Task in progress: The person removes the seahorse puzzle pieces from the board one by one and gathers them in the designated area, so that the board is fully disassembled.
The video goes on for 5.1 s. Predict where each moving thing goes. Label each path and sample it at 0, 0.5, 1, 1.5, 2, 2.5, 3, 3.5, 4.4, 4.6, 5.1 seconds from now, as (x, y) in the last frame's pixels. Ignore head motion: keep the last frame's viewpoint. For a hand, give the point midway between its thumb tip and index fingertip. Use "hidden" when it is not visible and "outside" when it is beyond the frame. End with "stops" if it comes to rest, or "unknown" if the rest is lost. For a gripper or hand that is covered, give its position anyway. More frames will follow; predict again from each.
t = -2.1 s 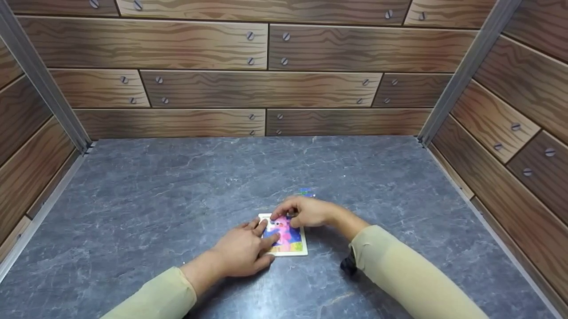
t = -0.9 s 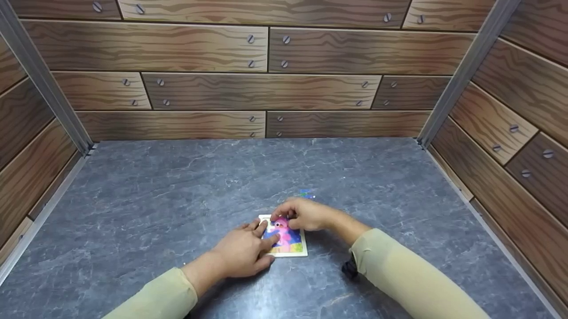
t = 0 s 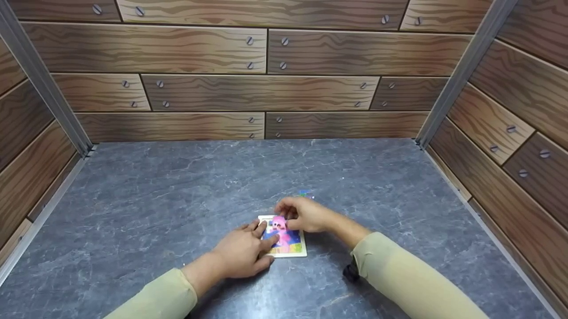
pink seahorse head puzzle piece: (280, 222) (285, 213) (296, 200) (310, 190) (319, 189) (323, 191) stops
right hand: (290, 222) (296, 214) (307, 202) (321, 193) (330, 192) (334, 193) stops

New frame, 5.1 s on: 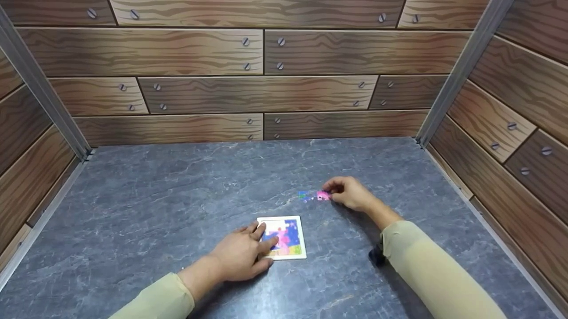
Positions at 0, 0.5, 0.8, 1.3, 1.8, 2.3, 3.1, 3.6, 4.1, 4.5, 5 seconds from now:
right hand: (335, 197) (337, 194) (328, 199) (307, 218) (298, 228) stops

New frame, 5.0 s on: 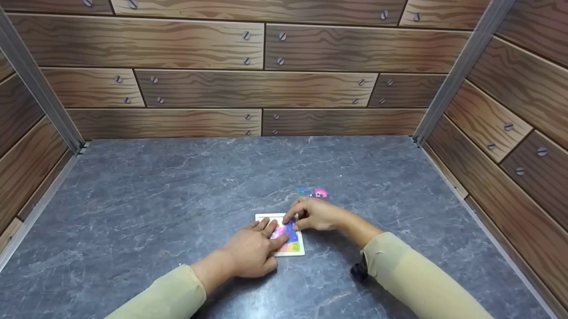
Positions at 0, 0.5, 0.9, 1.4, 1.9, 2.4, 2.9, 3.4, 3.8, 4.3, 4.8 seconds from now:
blue dotted corner puzzle piece: (291, 223) (291, 222) (291, 223) (291, 223) (291, 222) (291, 222) (291, 222) (290, 221) (291, 219) (292, 211) (301, 202)
right hand: (297, 228) (297, 228) (296, 229) (297, 228) (297, 226) (296, 225) (297, 224) (297, 223) (298, 222) (300, 214) (309, 204)

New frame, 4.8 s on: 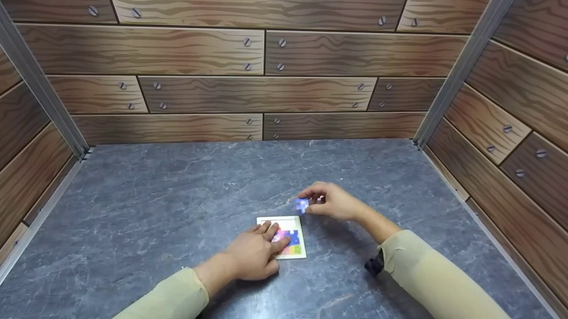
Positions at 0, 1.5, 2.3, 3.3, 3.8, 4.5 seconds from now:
blue dotted corner puzzle piece: (302, 205) (339, 190) (342, 196) stops
right hand: (310, 207) (347, 194) (349, 199) (348, 199) (351, 194) (329, 204)

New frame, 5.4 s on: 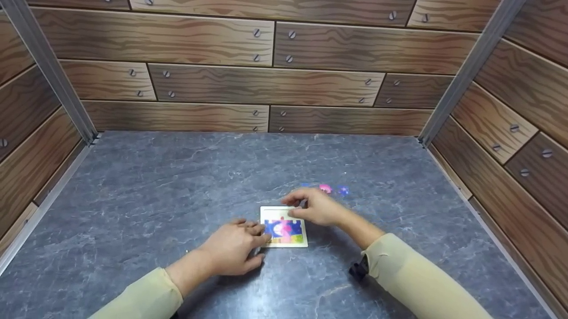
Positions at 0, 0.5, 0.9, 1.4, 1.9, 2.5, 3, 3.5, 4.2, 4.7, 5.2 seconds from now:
right hand: (293, 211) (282, 224) stops

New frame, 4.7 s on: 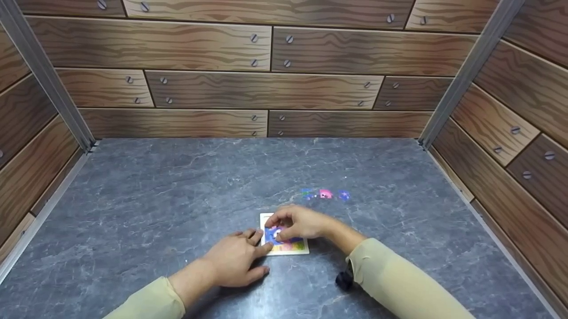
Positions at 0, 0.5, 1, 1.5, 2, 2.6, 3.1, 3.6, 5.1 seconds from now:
blue puzzle piece with white patch: (273, 233) (273, 233) (272, 228) (274, 218) (289, 205) (315, 200) (314, 208) (313, 211) (313, 213)
right hand: (280, 236) (280, 235) (279, 230) (281, 222) (298, 208) (324, 205) (325, 213) stops

